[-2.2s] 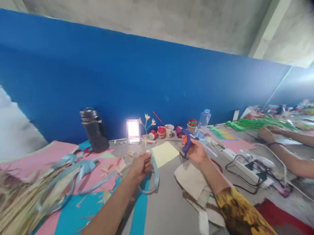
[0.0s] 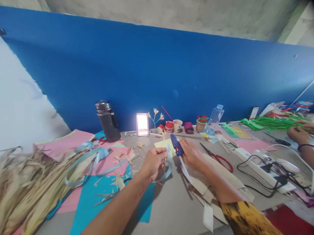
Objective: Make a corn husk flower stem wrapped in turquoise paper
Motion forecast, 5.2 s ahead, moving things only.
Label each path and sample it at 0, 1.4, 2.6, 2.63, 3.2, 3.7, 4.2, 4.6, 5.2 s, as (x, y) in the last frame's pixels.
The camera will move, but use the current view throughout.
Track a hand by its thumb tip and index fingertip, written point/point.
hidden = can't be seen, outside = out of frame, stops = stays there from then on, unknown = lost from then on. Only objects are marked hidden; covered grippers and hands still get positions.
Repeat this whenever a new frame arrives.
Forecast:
blue hot glue gun: (177, 146) (178, 156) (176, 161) stops
light turquoise paper strip: (169, 164) (161, 163) (166, 163) (166, 164) (166, 167) (166, 165) (166, 170) (165, 171) (165, 172)
corn husk flower on a thin stem: (163, 136) (150, 137) (158, 135) (159, 135) (161, 136) (162, 137) (167, 140) stops
left hand: (171, 153)/(167, 151) (161, 146)/(156, 146) (162, 145)/(158, 145) (162, 145)/(158, 145) (164, 147)/(159, 148) (165, 148)/(160, 149) (169, 151)/(164, 152) (170, 149)/(167, 151) (170, 151)/(167, 154)
right hand: (183, 152)/(179, 150) (181, 162)/(182, 158) (166, 145)/(166, 143) (166, 145)/(166, 143) (164, 149)/(161, 146) (167, 145)/(164, 146) (168, 147)/(168, 149) stops

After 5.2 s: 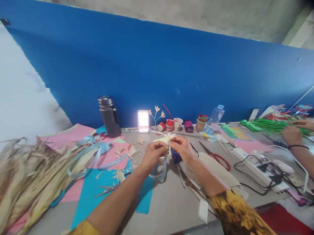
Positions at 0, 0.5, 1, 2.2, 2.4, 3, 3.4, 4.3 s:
corn husk flower on a thin stem: (169, 137) (169, 137) (172, 137) (200, 126) (195, 127) (173, 139) (174, 141) (177, 142)
left hand: (170, 148)/(167, 150) (170, 147)/(168, 149) (170, 146)/(171, 148) (159, 148)/(161, 149) (160, 147)/(161, 149) (166, 147)/(168, 147) (166, 146)/(168, 147) (162, 140)/(163, 145)
right hand: (168, 143)/(170, 145) (171, 140)/(171, 141) (173, 139)/(172, 141) (198, 124)/(199, 128) (193, 126)/(195, 129) (167, 143)/(171, 145) (167, 145)/(170, 149) (167, 149)/(170, 151)

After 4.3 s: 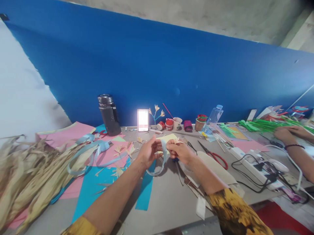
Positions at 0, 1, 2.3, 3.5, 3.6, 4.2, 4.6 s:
blue hot glue gun: (176, 159) (176, 159) (175, 150) (194, 136) (191, 136) (175, 140) (174, 140)
light turquoise paper strip: (164, 160) (164, 160) (157, 157) (162, 159) (160, 158) (158, 158) (157, 158)
corn husk flower on a thin stem: (176, 141) (172, 135) (160, 131) (164, 135) (162, 133) stops
left hand: (161, 139)/(162, 143) (167, 147)/(164, 148) (159, 140)/(158, 138) (165, 144)/(162, 143) (163, 143)/(161, 142) (160, 142)/(161, 140) (160, 142)/(160, 140)
right hand: (166, 147)/(169, 149) (168, 143)/(170, 143) (180, 155)/(178, 149) (192, 135)/(189, 134) (192, 136)/(187, 135) (179, 148)/(175, 147) (179, 147)/(176, 148)

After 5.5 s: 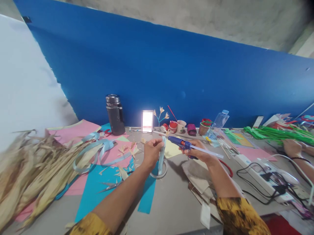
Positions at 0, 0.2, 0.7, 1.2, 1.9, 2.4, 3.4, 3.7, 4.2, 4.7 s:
blue hot glue gun: (181, 144) (181, 144) (181, 144) (180, 144) (180, 144) (180, 145) (179, 154) (181, 157) stops
light turquoise paper strip: (161, 160) (161, 160) (161, 160) (161, 160) (161, 160) (161, 160) (160, 158) (164, 159) (166, 163) (167, 164)
right hand: (184, 151)/(182, 152) (183, 152)/(182, 152) (183, 151)/(183, 154) (183, 152)/(183, 153) (183, 153)/(182, 153) (183, 154)/(181, 153) (183, 161)/(184, 157) (179, 146)/(178, 149) (162, 154)/(163, 156) (164, 154)/(166, 156)

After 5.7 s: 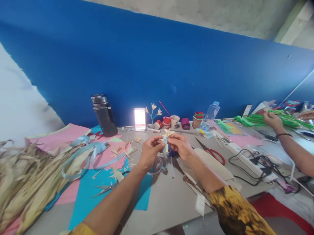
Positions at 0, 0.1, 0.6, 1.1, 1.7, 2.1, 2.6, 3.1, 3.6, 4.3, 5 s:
light turquoise paper strip: (164, 160) (164, 160) (163, 160) (162, 161) (162, 162) (162, 164) (162, 165) (162, 165) (162, 163) (161, 162) (161, 167)
left hand: (166, 144)/(164, 138) (166, 145)/(164, 138) (165, 145)/(163, 138) (166, 145)/(162, 137) (165, 146)/(165, 139) (164, 145)/(168, 140) (161, 144)/(168, 140) (164, 144)/(169, 141) (164, 142)/(165, 143) (163, 142)/(162, 145) (161, 144)/(161, 148)

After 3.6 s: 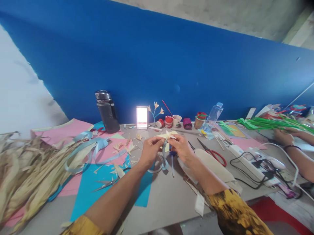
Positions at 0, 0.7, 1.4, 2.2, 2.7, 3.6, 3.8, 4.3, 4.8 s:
light turquoise paper strip: (163, 161) (162, 161) (161, 166) (158, 163) (162, 160) (160, 165) (160, 167) (156, 162) (156, 161)
corn husk flower on a thin stem: (168, 135) (166, 136) (166, 138) (161, 135) (166, 135) (172, 134) (173, 133) (172, 134) (169, 132)
left hand: (165, 140)/(166, 142) (164, 140)/(164, 143) (162, 143)/(163, 146) (157, 140)/(159, 144) (165, 141)/(164, 143) (173, 148)/(169, 142) (168, 146)/(168, 143) (167, 145)/(164, 144) (167, 143)/(165, 146)
right hand: (167, 140)/(168, 141) (169, 141)/(168, 139) (165, 142)/(170, 143) (168, 143)/(165, 139) (166, 141)/(167, 141) (171, 136)/(174, 139) (171, 136)/(175, 139) (169, 139)/(170, 140) (172, 137)/(169, 136)

